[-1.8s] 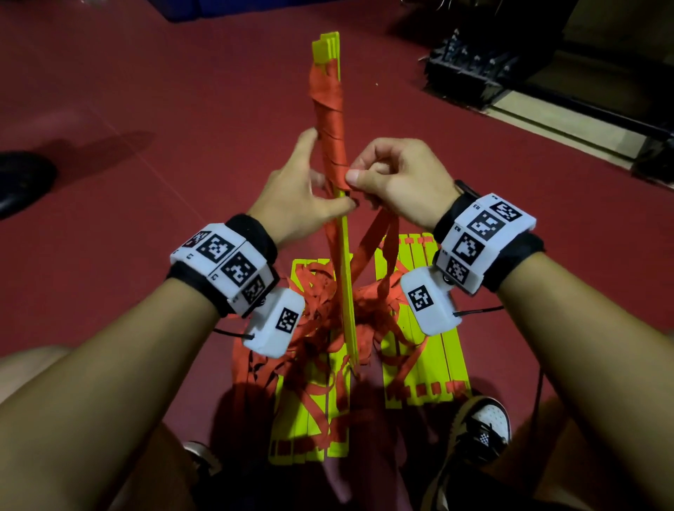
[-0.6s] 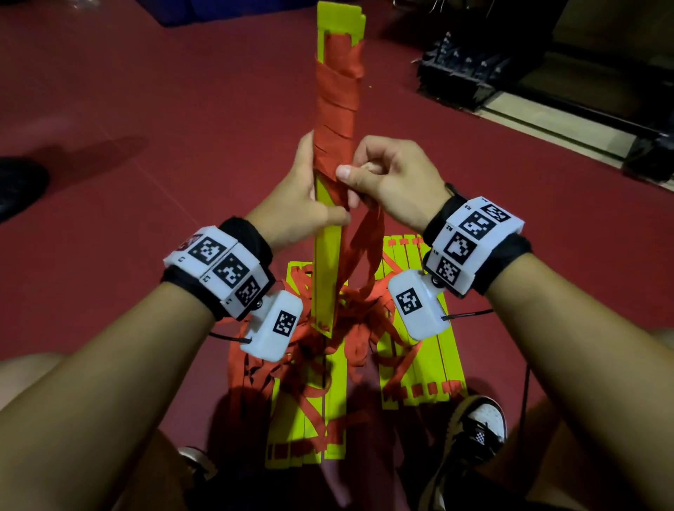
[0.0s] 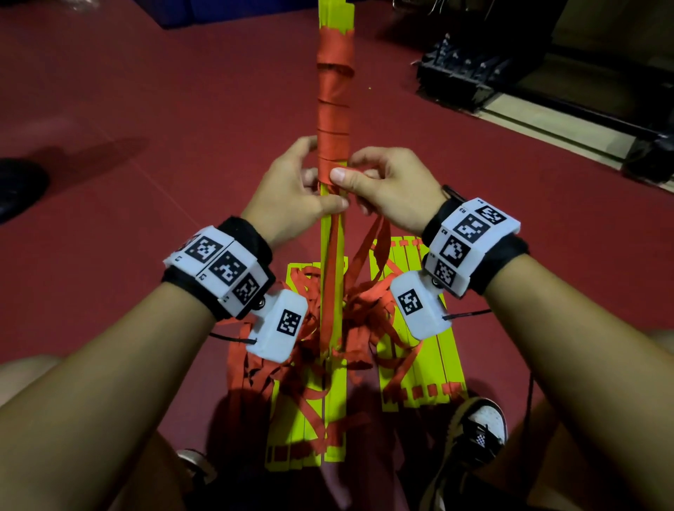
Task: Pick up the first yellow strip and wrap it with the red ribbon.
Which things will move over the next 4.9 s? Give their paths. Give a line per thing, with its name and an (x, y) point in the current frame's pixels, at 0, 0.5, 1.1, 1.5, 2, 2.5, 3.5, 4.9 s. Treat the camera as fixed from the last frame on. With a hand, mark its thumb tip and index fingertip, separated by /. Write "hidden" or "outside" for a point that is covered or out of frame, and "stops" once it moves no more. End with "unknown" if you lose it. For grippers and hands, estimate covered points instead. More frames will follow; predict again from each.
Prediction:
left hand: (339, 212)/(332, 157) (343, 205)/(336, 168) (329, 218)/(320, 152) (322, 215)/(338, 156) (353, 223)/(333, 150) (324, 215)/(336, 139) (353, 212)/(327, 123) (356, 224)/(335, 156)
right hand: (329, 169)/(339, 178) (336, 158)/(364, 190) (331, 174)/(340, 164) (328, 165)/(351, 184) (324, 176)/(346, 184) (331, 170)/(342, 184) (327, 167)/(348, 183) (336, 174)/(358, 178)

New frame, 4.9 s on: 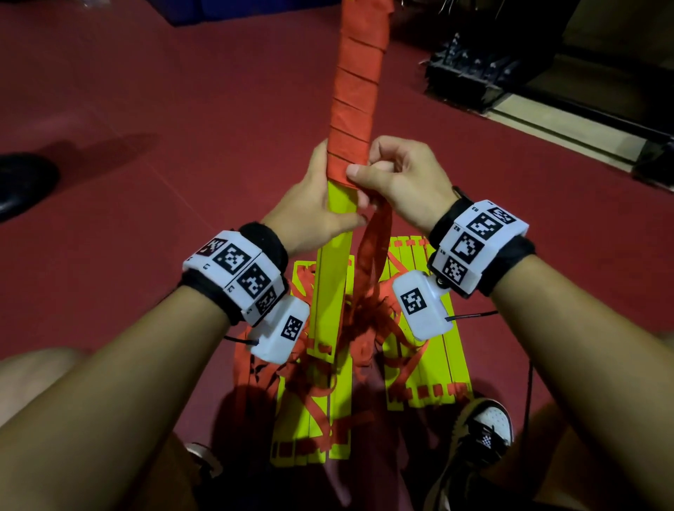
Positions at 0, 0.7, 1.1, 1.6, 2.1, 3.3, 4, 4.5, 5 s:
bundle of yellow strips: (345, 169) (341, 168) (354, 161) (348, 163) (337, 160) (336, 157) (340, 161) (328, 157) (348, 157)
red ribbon: (377, 232) (381, 234) (388, 236) (376, 235) (381, 235) (382, 235) (400, 240) (401, 235) (391, 233)
left hand: (368, 222)/(348, 153) (347, 211)/(358, 186) (346, 216)/(349, 186) (352, 215)/(358, 171) (364, 207)/(345, 156) (335, 208)/(346, 162) (380, 217)/(346, 158) (347, 207)/(328, 140) (332, 212)/(354, 153)
right hand: (349, 172)/(372, 175) (344, 169)/(345, 169) (346, 166)/(369, 186) (342, 171)/(366, 184) (346, 178)/(344, 179) (339, 168)/(331, 158) (336, 163)/(364, 176) (340, 170)/(346, 165) (341, 168)/(358, 183)

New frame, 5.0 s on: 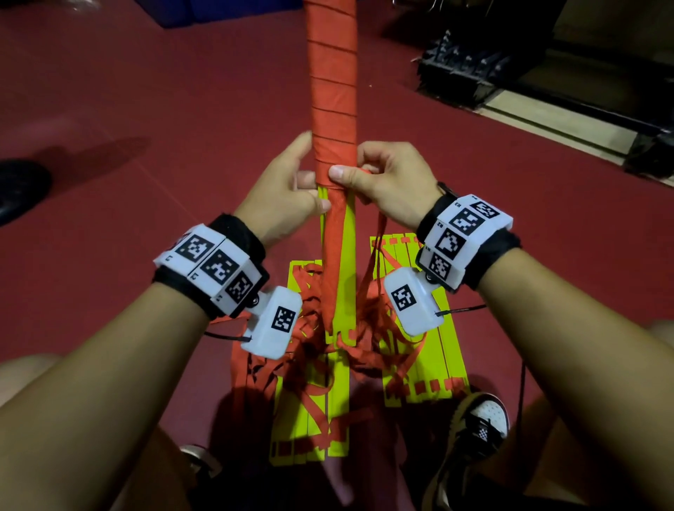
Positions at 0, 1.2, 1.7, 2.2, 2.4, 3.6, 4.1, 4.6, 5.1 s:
red ribbon: (380, 230) (376, 239) (386, 237) (383, 237) (385, 236) (369, 238) (379, 236) (377, 241) (372, 241)
left hand: (322, 210)/(342, 151) (319, 215)/(328, 140) (321, 204)/(331, 143) (332, 203)/(345, 174) (330, 201)/(340, 167) (337, 211)/(318, 130) (324, 200)/(331, 138) (361, 221)/(322, 124) (328, 209)/(329, 144)
right hand: (328, 166)/(346, 182) (327, 182)/(328, 183) (329, 180)/(353, 192) (333, 177)/(347, 189) (341, 167)/(354, 188) (332, 173)/(336, 173) (331, 175)/(342, 185) (324, 177)/(355, 203) (330, 181)/(343, 184)

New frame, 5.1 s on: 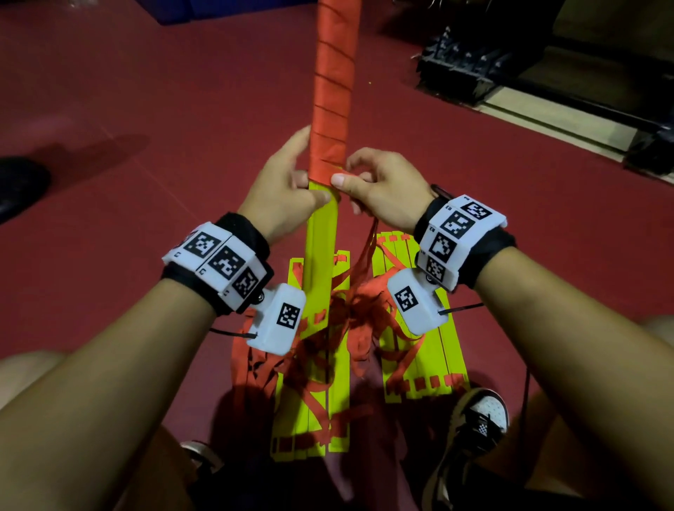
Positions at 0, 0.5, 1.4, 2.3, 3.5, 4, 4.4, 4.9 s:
bundle of yellow strips: (329, 150) (336, 150) (339, 155) (323, 157) (325, 169) (324, 167) (320, 158) (316, 160)
red ribbon: (372, 236) (382, 234) (379, 237) (376, 239) (373, 248) (364, 249) (369, 234) (360, 241)
left hand: (329, 204)/(329, 139) (351, 224)/(325, 124) (328, 216)/(330, 137) (334, 218)/(315, 144) (306, 216)/(326, 192) (312, 213)/(325, 178) (320, 215)/(328, 168) (344, 223)/(322, 168)
right hand: (330, 176)/(343, 180) (334, 168)/(359, 188) (330, 181)/(349, 181) (332, 176)/(337, 181) (318, 194)/(339, 194) (320, 186)/(331, 191) (330, 187)/(335, 188) (327, 195)/(329, 190)

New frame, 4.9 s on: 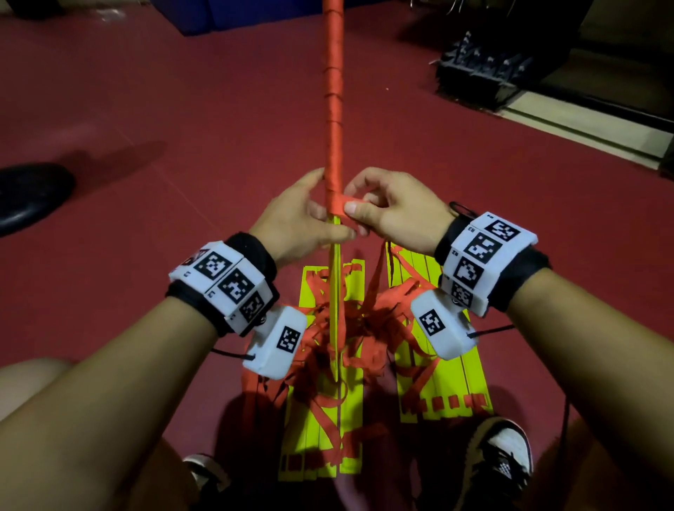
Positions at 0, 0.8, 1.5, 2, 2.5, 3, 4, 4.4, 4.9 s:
bundle of yellow strips: (334, 169) (335, 168) (333, 174) (344, 170) (354, 165) (352, 196) (348, 204) (350, 217) (348, 205)
red ribbon: (379, 255) (388, 256) (392, 263) (402, 259) (402, 258) (400, 244) (393, 247) (398, 259) (391, 251)
left hand: (363, 236)/(340, 177) (350, 230)/(342, 180) (345, 243)/(342, 169) (336, 239)/(353, 184) (347, 224)/(344, 185) (348, 201)/(344, 172) (320, 152)/(326, 161) (308, 105)/(327, 118) (346, 181)/(342, 179)
right hand: (345, 206)/(347, 201) (339, 199)/(359, 205) (339, 205)/(345, 202) (341, 204)/(366, 202) (357, 186)/(378, 207) (385, 202)/(357, 187) (347, 193)/(365, 200) (349, 208)/(370, 213) (350, 194)/(372, 205)

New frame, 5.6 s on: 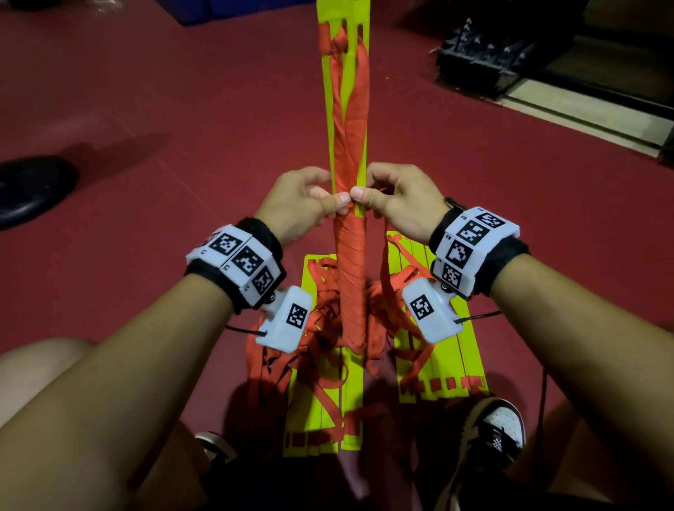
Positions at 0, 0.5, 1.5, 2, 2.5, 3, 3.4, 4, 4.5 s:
bundle of yellow strips: (350, 205) (341, 193) (324, 189) (344, 194) (347, 194) (336, 183) (333, 181) (346, 187) (350, 191)
red ribbon: (385, 238) (387, 219) (396, 218) (388, 231) (391, 231) (393, 233) (398, 224) (393, 240) (404, 238)
left hand: (347, 197)/(341, 187) (345, 177)/(344, 178) (324, 166)/(326, 160) (348, 191)/(361, 150) (356, 202)/(353, 139) (359, 192)/(349, 135) (344, 183)/(345, 166) (350, 200)/(333, 192) (340, 201)/(332, 179)
right hand: (350, 192)/(369, 203) (358, 166)/(357, 185) (359, 186)/(361, 173) (356, 190)/(365, 171) (368, 180)/(373, 166) (365, 165)/(363, 193) (360, 164)/(366, 175) (333, 174)/(371, 178) (351, 173)/(368, 176)

